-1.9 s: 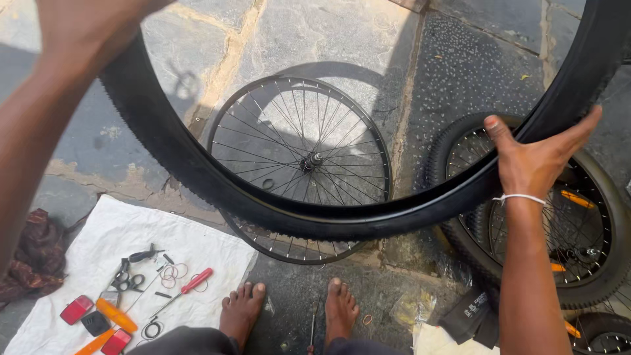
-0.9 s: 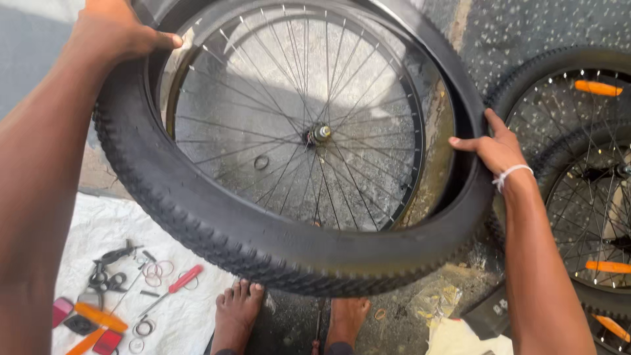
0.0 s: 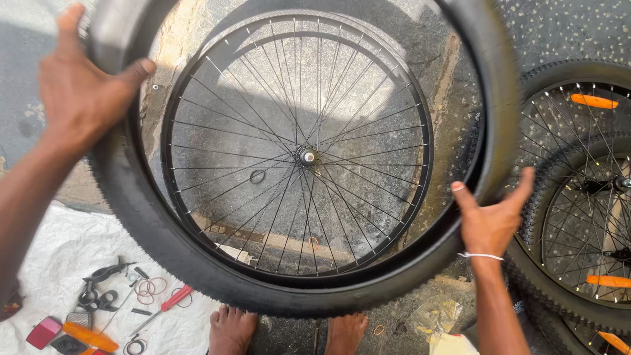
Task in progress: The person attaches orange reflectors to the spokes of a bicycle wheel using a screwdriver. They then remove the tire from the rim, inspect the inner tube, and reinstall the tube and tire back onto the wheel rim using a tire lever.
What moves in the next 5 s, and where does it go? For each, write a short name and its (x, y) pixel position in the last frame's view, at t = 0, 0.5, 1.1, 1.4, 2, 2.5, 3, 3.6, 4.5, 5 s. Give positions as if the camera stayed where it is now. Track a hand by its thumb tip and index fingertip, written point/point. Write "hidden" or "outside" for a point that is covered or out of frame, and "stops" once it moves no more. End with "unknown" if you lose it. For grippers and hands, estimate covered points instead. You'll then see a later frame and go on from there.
black knobby bicycle tire: (304, 123) (340, 65) (339, 82) (330, 100) (297, 169) (296, 167) (291, 153) stops
black spoked wheel rim without reflectors: (305, 156) (305, 156) (305, 156) (305, 156) (305, 156) (301, 182) (299, 166) (311, 150) stops
left hand: (252, 313)/(253, 297) (252, 304)/(251, 290) (248, 306)/(249, 291) (248, 307)/(250, 295) (172, 139)/(123, 107) (171, 137)/(130, 109) (152, 200)/(141, 180) (175, 197)/(167, 181) (197, 203)/(136, 189) (203, 93)/(143, 54)
right hand: (454, 185)/(533, 169) (626, 122)/outside (623, 74)/(614, 85) (623, 91)/outside (425, 211)/(458, 217) (420, 218)/(453, 218) (411, 228)/(450, 234) (401, 219)/(439, 214) (406, 218)/(438, 215) (398, 219)/(450, 222)

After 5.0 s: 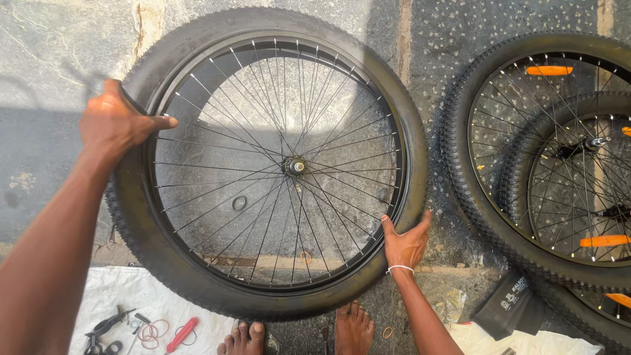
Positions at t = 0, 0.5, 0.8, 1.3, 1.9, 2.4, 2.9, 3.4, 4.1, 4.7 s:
black knobby bicycle tire: (268, 163) (269, 155) (270, 157) (275, 152) (277, 149) (279, 152) (274, 154) (275, 156) (276, 158) (286, 162)
left hand: (176, 123)/(116, 95) (166, 106)/(113, 77) (159, 112)/(109, 81) (156, 119)/(110, 95) (156, 121)/(111, 97) (153, 120)/(114, 100) (147, 126)/(104, 105) (153, 126)/(110, 104) (153, 132)/(116, 114) (164, 176)/(126, 160)
right hand: (383, 217)/(432, 212) (390, 214)/(432, 204) (392, 214)/(434, 204) (395, 214)/(438, 204) (398, 216)/(440, 206) (400, 213)/(443, 202) (400, 215)/(442, 204) (402, 215)/(444, 204) (400, 220)/(429, 202) (398, 217)/(417, 199)

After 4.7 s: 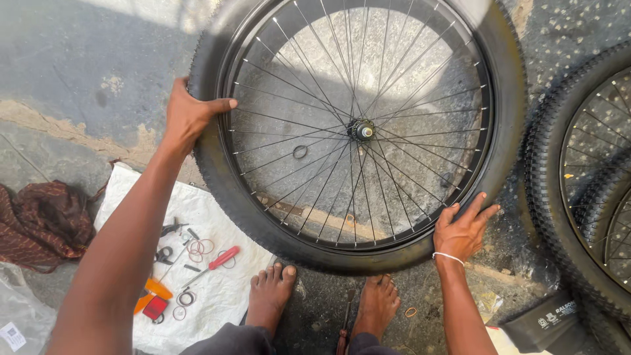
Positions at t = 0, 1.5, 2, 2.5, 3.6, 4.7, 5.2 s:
black knobby bicycle tire: (357, 118) (345, 135) (349, 142) (353, 148) (359, 152) (352, 155) (354, 155)
black spoked wheel rim without reflectors: (361, 129) (376, 133) (376, 142) (380, 143) (385, 144) (379, 152) (381, 151)
flat screwdriver with reddish-brown handle: (344, 328) (357, 350) (337, 324) (449, 231) (425, 213) (441, 258) (407, 241)
left hand: (232, 104)/(199, 79) (240, 142)/(218, 114) (237, 143)/(223, 119) (233, 148)/(229, 140) (233, 158)/(229, 150) (259, 188)/(233, 173) (263, 202)/(239, 195)
right hand: (457, 207)/(485, 193) (359, 343)/(353, 336) (348, 336)/(339, 323) (442, 232)/(455, 218) (426, 210)/(439, 195) (454, 255)/(478, 255) (410, 235)/(427, 231)

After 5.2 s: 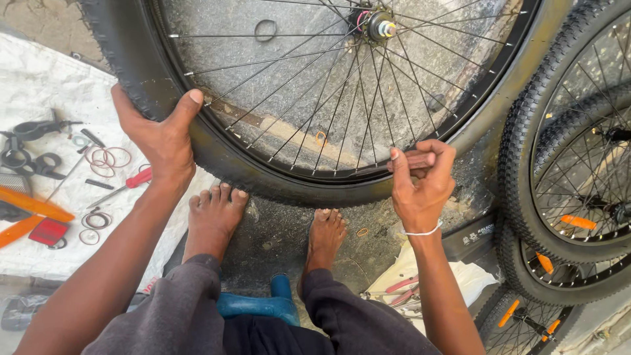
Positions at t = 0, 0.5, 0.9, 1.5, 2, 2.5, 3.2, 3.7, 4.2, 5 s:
black knobby bicycle tire: (335, 28) (340, 23) (352, 33) (379, 20) outside (368, 7) (363, 10) outside outside outside
black spoked wheel rim without reflectors: (377, 26) (380, 18) (376, 29) (383, 21) (379, 5) (379, 10) (374, 12) outside outside outside
flat screwdriver with reddish-brown handle: (402, 164) (377, 208) (371, 209) (258, 126) (246, 107) (241, 107) (155, 136) (205, 215) (304, 213) (384, 238)
left hand: (194, 92)/(149, 76) (195, 87)/(144, 68) (190, 90)/(136, 60) (102, 21)/(122, 11) (148, 32)/(141, 13) (148, 30)/(146, 18) (115, 28)/(156, 35) outside (163, 43)/(100, 9) outside
right hand: (392, 149)/(414, 146) (378, 206)/(391, 213) (385, 233)/(382, 212) (264, 134)/(264, 125) (252, 113)/(244, 110) (247, 109)/(239, 116) (128, 151)/(132, 158) (227, 238)/(214, 209) (310, 228)/(317, 215) (316, 209)/(324, 209)

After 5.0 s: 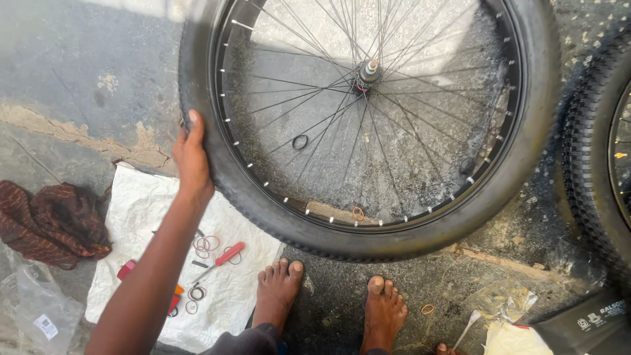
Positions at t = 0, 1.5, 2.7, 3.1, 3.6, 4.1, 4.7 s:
black knobby bicycle tire: (367, 89) (361, 33) stops
black spoked wheel rim without reflectors: (367, 75) (381, 24) stops
flat screwdriver with reddish-brown handle: (463, 332) (434, 274) hidden hidden hidden hidden hidden
flat black inner tube with brass valve: hidden (587, 278) outside outside (366, 163) (463, 151) (473, 126)
left hand: (191, 113)/(201, 113) (296, 223)/(289, 203) unknown
right hand: (379, 289)/(390, 292) (546, 255)/(565, 264) unknown

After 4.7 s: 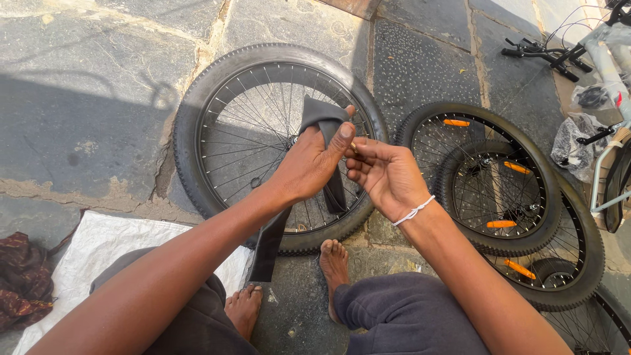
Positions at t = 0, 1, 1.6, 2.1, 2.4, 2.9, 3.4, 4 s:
left hand: (347, 130)/(347, 109) (343, 152)/(345, 122) (345, 155)/(349, 120) (344, 153)/(348, 122) (355, 145)/(350, 129) (352, 134)/(345, 136) (352, 133)/(348, 126) (352, 133)/(349, 124)

